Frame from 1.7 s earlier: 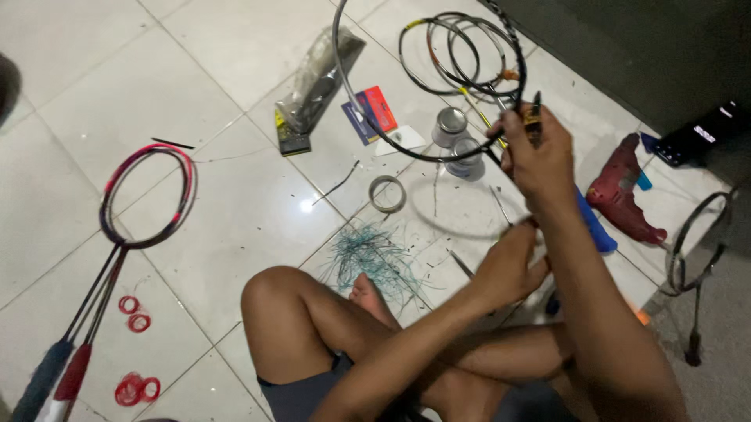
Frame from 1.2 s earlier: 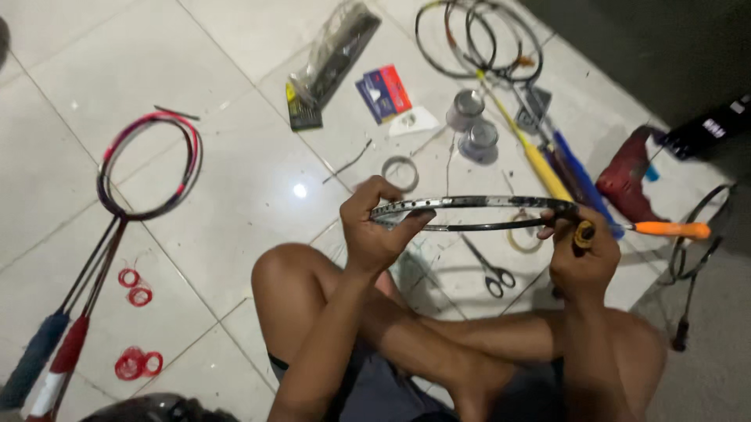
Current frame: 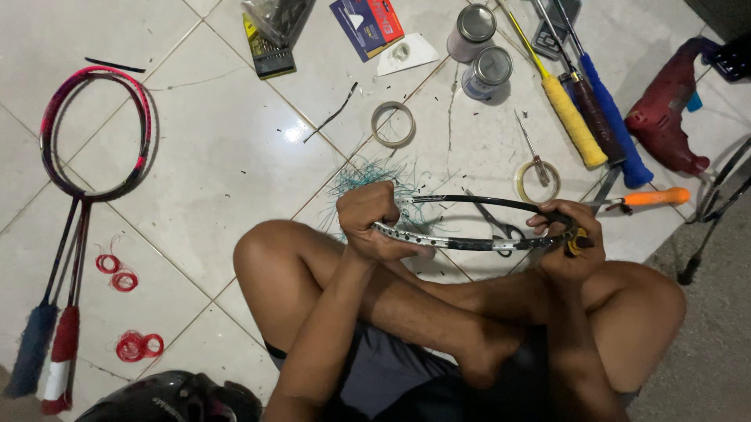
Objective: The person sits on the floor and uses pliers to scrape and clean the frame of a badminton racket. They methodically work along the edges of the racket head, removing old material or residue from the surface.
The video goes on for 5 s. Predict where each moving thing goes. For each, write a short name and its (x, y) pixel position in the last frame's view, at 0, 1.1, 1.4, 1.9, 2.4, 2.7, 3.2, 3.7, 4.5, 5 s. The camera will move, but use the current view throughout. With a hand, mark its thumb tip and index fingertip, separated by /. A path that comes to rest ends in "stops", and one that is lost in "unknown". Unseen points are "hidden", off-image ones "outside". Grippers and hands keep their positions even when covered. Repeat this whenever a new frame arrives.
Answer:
black and white racket with orange grip: (549, 230) (481, 86) (484, 89) (489, 92) (485, 94) (481, 95) (481, 93) (491, 88) stops
yellow and black pliers: (575, 241) (498, 109) (545, 139) (513, 229) (519, 225) (514, 226) (510, 222) (525, 225) stops
left hand: (434, 254)/(389, 232) (454, 226)/(458, 192) (462, 224)/(466, 194) (477, 223)/(480, 198) (489, 226)/(482, 210) (486, 221)/(480, 211) (489, 217)/(482, 214) (485, 223)/(486, 199) (495, 223)/(491, 199) (495, 223)/(492, 197)
right hand: (559, 218)/(564, 209) (477, 88)/(472, 78) (521, 129)/(526, 99) (522, 262)/(504, 202) (525, 266)/(502, 203) (531, 258)/(504, 206) (544, 247)/(506, 208) (523, 241)/(502, 202) (531, 264)/(523, 193) (528, 266)/(526, 191)

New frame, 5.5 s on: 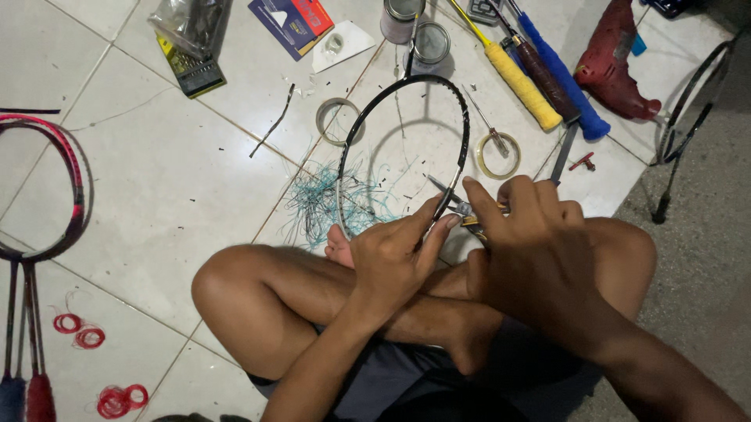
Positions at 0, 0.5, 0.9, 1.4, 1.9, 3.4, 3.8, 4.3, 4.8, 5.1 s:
black and white racket with orange grip: (410, 80) (407, 78) (410, 73) (415, 73) (415, 76) (424, 70) (427, 74) stops
yellow and black pliers: (476, 218) (471, 219) (487, 220) (493, 218) (485, 222) (498, 223) (495, 223) (497, 230) (495, 223) (497, 223)
left hand: (450, 221)/(440, 197) (446, 213)/(438, 200) (442, 218)/(436, 185) (450, 216)/(443, 193) (456, 220)/(446, 199) (455, 224)/(453, 203) (469, 225)/(459, 204) (475, 228)/(468, 216) (475, 224)/(471, 207) (464, 226)/(467, 207)
right hand: (483, 257)/(467, 182) (494, 243)/(468, 202) (485, 263)/(485, 193) (503, 252)/(493, 193) (475, 250)/(482, 182) (534, 245)/(524, 237) (531, 237)/(526, 238) (528, 247)/(523, 250) (505, 238)/(526, 240) (502, 245)/(506, 243)

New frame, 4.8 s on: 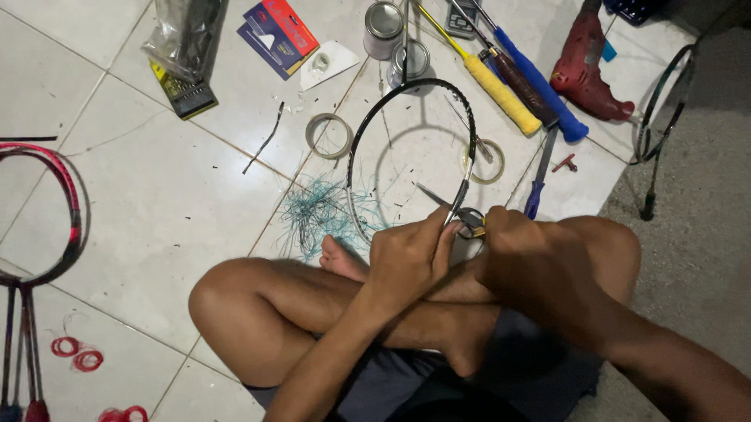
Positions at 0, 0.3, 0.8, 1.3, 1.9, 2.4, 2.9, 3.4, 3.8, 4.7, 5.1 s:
left hand: (455, 226)/(451, 210) (445, 228)/(447, 210) (431, 225)/(437, 203) (457, 232)/(455, 211) (442, 227)/(441, 208) (444, 229)/(442, 209) (451, 230)/(444, 207) (450, 234)/(445, 218) (446, 232)/(444, 218) (433, 228)/(427, 214) (439, 230)/(432, 213)
right hand: (487, 238)/(506, 239) (484, 244)/(487, 243) (469, 253)/(469, 222) (475, 264)/(490, 242) (480, 264)/(484, 219) (487, 245)/(484, 195) (494, 256)/(486, 187) (498, 250)/(485, 212) (485, 254)/(484, 215) (477, 249)/(463, 199) (478, 252)/(461, 196)

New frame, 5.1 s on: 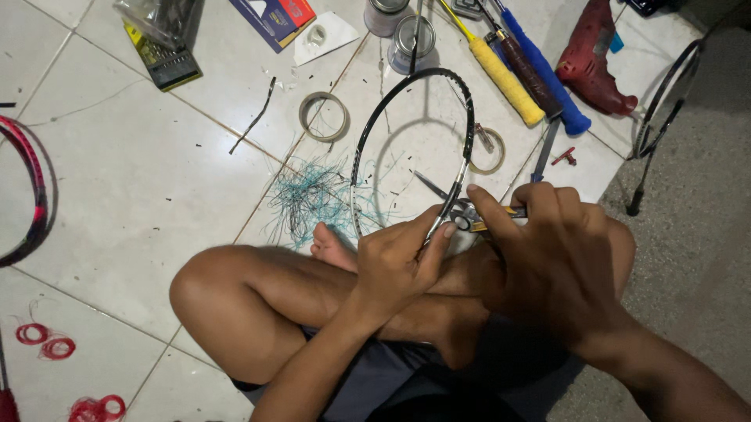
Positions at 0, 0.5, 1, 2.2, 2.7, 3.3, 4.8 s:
yellow and black pliers: (483, 218) (485, 221) (476, 228) (477, 197) (476, 193) (470, 201) (480, 210)
left hand: (448, 226)/(441, 208) (451, 228)/(446, 208) (454, 231)/(450, 220) (423, 221)/(418, 244) (430, 224)/(427, 213) (436, 229)/(432, 215) (438, 227)/(429, 216)
right hand: (488, 251)/(473, 191) (484, 252)/(477, 193) (484, 253)/(483, 211) (499, 221)/(465, 180) (449, 250)/(464, 174) (487, 223)/(471, 192) (495, 221)/(492, 182)

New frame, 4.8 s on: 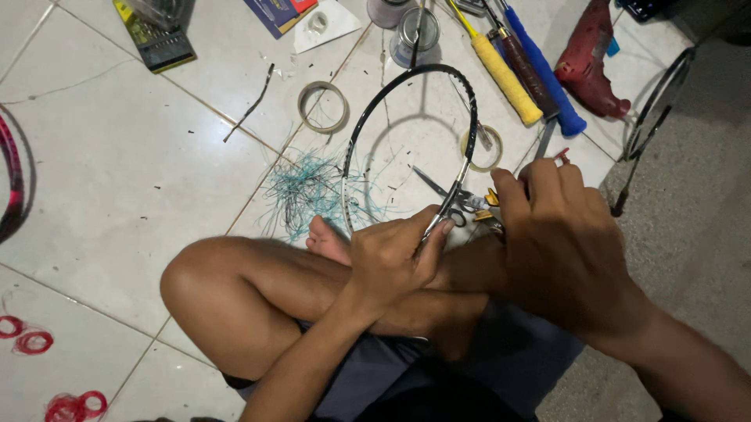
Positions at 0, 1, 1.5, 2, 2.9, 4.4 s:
black and white racket with orange grip: (413, 71) (415, 79) (417, 73) (451, 68) (511, 253) (482, 252)
yellow and black pliers: (489, 206) (489, 217) (485, 216) (509, 181) (542, 244) (492, 263)
left hand: (446, 222)/(437, 211) (456, 231)/(446, 234) (449, 226)/(446, 218) (371, 223)/(375, 225) (372, 185)/(354, 154) (368, 209)/(362, 189)
right hand: (504, 217)/(503, 179) (527, 214)/(520, 233) (480, 226)/(516, 227) (513, 186)/(485, 136) (537, 266)/(524, 187) (509, 285)/(456, 248)

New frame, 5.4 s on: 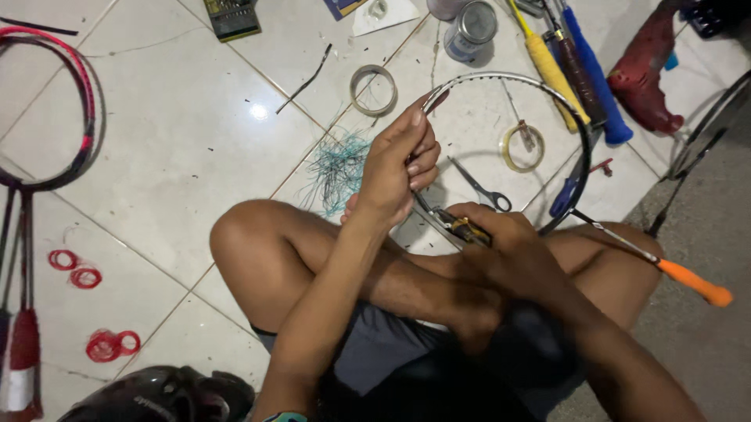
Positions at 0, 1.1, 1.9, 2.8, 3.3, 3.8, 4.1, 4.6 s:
black and white racket with orange grip: (573, 211) (586, 218) (597, 233) (574, 209) (550, 208) (543, 207) (550, 209) (518, 219)
yellow and black pliers: (467, 230) (453, 231) (452, 222) (455, 197) (526, 197) (557, 157) (592, 174) (517, 171)
left hand: (419, 118)/(435, 97) (427, 129)/(446, 107) (429, 180)/(454, 161) (414, 121)/(441, 107) (411, 107)/(425, 114) (438, 154)/(463, 140) (455, 161)/(455, 144) (457, 179)/(455, 146)
right hand: (464, 249)/(446, 213) (465, 240)/(454, 224) (460, 237)/(460, 213) (463, 216)/(459, 182) (511, 216)/(498, 196) (528, 164)/(527, 164) (567, 166)/(566, 154) (524, 185)/(516, 149)

